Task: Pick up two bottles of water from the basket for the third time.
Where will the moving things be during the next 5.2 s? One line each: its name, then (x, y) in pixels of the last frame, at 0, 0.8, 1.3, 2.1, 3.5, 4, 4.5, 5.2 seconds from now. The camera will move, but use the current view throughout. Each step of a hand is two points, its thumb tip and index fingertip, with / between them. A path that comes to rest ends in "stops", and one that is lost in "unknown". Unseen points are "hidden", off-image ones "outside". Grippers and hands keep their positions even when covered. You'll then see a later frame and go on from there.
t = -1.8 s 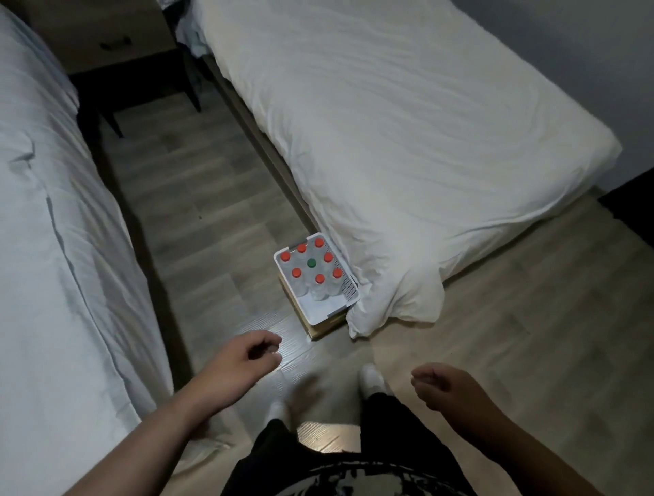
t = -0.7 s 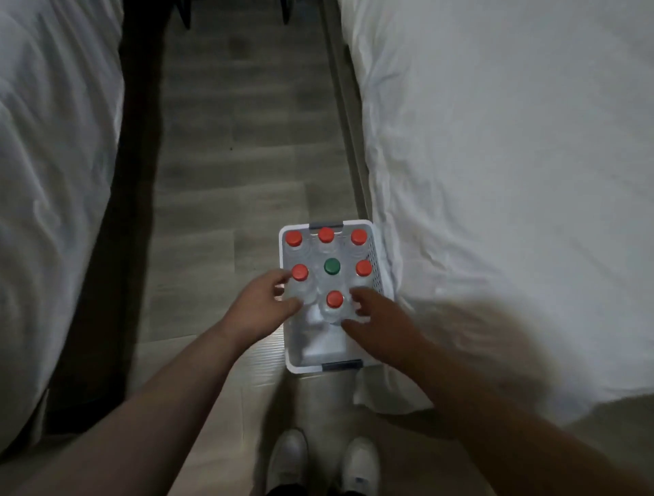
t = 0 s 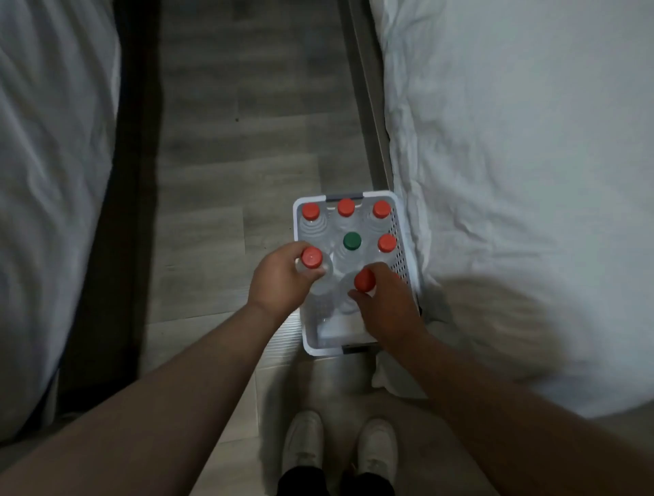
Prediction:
clear water bottle with red cap: (316, 274) hidden hidden hidden outside outside outside outside
clear water bottle with red cap: (355, 291) hidden hidden hidden outside outside outside outside

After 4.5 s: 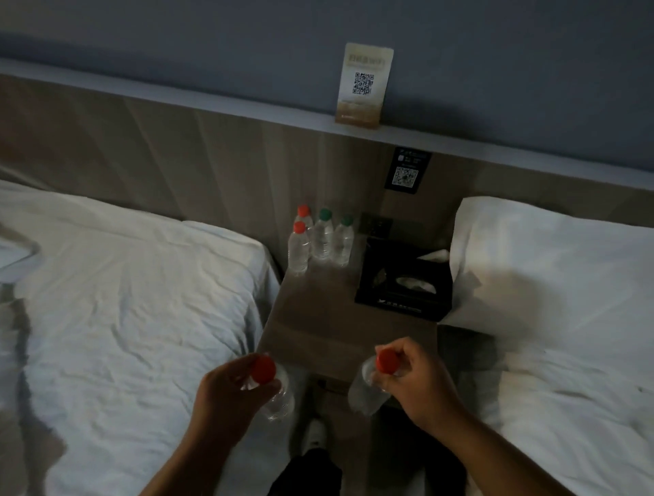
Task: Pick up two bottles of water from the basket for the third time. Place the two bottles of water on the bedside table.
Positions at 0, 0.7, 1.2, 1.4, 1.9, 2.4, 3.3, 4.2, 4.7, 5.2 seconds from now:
clear water bottle with red cap: (273, 390) (316, 252) (319, 252) (318, 257) (319, 248) (320, 244) (325, 244) (325, 244) hidden hidden
clear water bottle with red cap: (372, 385) (347, 251) (344, 247) (343, 254) (341, 250) (342, 250) (345, 249) (345, 249) hidden hidden
left hand: (281, 389)/(275, 362) (325, 250)/(320, 246) (320, 259)/(309, 243) (313, 273)/(289, 248) (325, 261)/(296, 243) (321, 265)/(308, 241) (321, 270)/(312, 269) (366, 300)/(368, 297) (384, 477)/(393, 476) outside
right hand: (369, 379)/(378, 356) (346, 255)/(347, 244) (336, 248)/(344, 235) (331, 265)/(343, 249) (330, 263)/(341, 246) (332, 263)/(341, 247) (369, 268)/(367, 264) (429, 338)/(433, 331) outside outside

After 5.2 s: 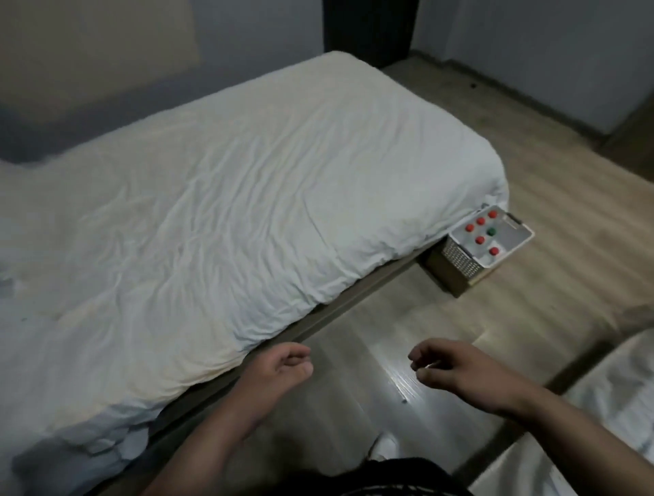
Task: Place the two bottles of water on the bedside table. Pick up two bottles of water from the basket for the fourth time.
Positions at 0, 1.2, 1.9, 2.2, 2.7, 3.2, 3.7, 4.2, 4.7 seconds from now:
left hand: (315, 374)/(312, 358) (521, 193)/(512, 202) (633, 190)/(626, 197) (642, 171)/(636, 170) outside outside outside outside outside
right hand: (417, 379)/(411, 368) (615, 275)/(612, 271) outside outside outside outside outside outside (632, 48)/(634, 46)

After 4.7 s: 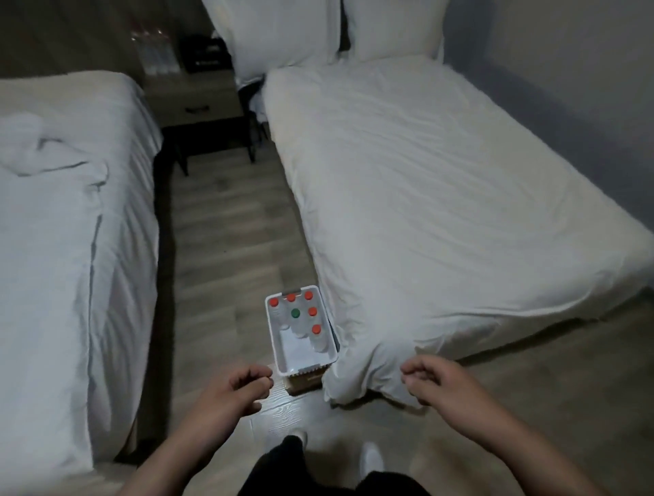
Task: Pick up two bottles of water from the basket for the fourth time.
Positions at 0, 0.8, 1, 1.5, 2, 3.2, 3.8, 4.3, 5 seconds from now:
clear water bottle with green cap: (298, 323) (298, 323) (298, 323) (291, 326) (249, 345) (31, 314) (62, 203) (47, 140) (90, 60)
clear water bottle with red cap: (318, 340) (318, 340) (318, 340) (318, 339) (325, 321) (169, 273) (169, 197) (142, 131) (157, 69)
left hand: (272, 387)/(277, 382) (289, 331)/(287, 323) (299, 321)/(295, 311) (292, 321)/(288, 312) (245, 334)/(237, 325) outside (41, 174)/(29, 156) (27, 113)/(13, 89) (78, 31)/(74, 24)
right hand: (405, 388)/(402, 381) (319, 335)/(317, 329) (310, 332)/(312, 323) (314, 335)/(319, 329) (319, 318)/(323, 304) (138, 249)/(140, 235) (147, 169)/(148, 158) (120, 105)/(118, 93) (138, 44)/(139, 35)

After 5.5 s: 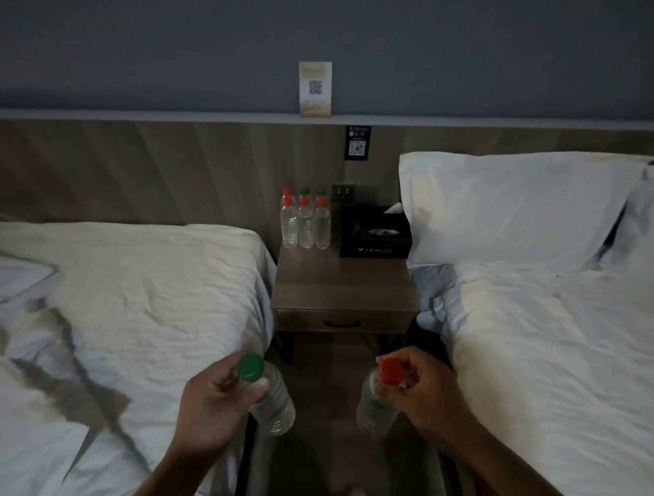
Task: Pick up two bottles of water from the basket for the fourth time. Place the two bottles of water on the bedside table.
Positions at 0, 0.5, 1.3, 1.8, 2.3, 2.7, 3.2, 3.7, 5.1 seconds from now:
clear water bottle with green cap: (269, 397) (272, 277) (289, 233) (291, 230) (288, 234) (287, 231) (288, 233) (290, 211) hidden
clear water bottle with red cap: (380, 400) (337, 266) (312, 234) (313, 239) (309, 235) (306, 232) (306, 233) (304, 212) hidden
left hand: (271, 387)/(269, 373) (273, 270)/(267, 257) (294, 224)/(289, 221) (300, 234)/(295, 217) (296, 240)/(289, 228) (295, 243)/(290, 231) (297, 246)/(289, 235) (300, 237)/(297, 242) (560, 269)/(568, 274)
right hand: (370, 391)/(379, 365) (333, 265)/(339, 253) (305, 230)/(310, 223) (307, 246)/(316, 229) (304, 244)/(311, 229) (309, 245)/(308, 225) (307, 249)/(309, 231) (332, 238)/(332, 236) outside

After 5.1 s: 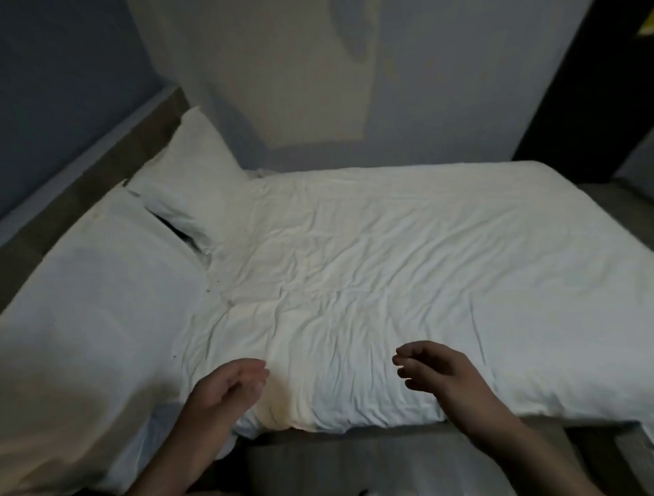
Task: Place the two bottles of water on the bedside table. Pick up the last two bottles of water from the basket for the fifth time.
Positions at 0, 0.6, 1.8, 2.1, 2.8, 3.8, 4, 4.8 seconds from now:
left hand: (264, 391)/(263, 370) outside outside outside outside outside outside outside
right hand: (403, 363)/(397, 361) outside outside outside outside outside outside outside

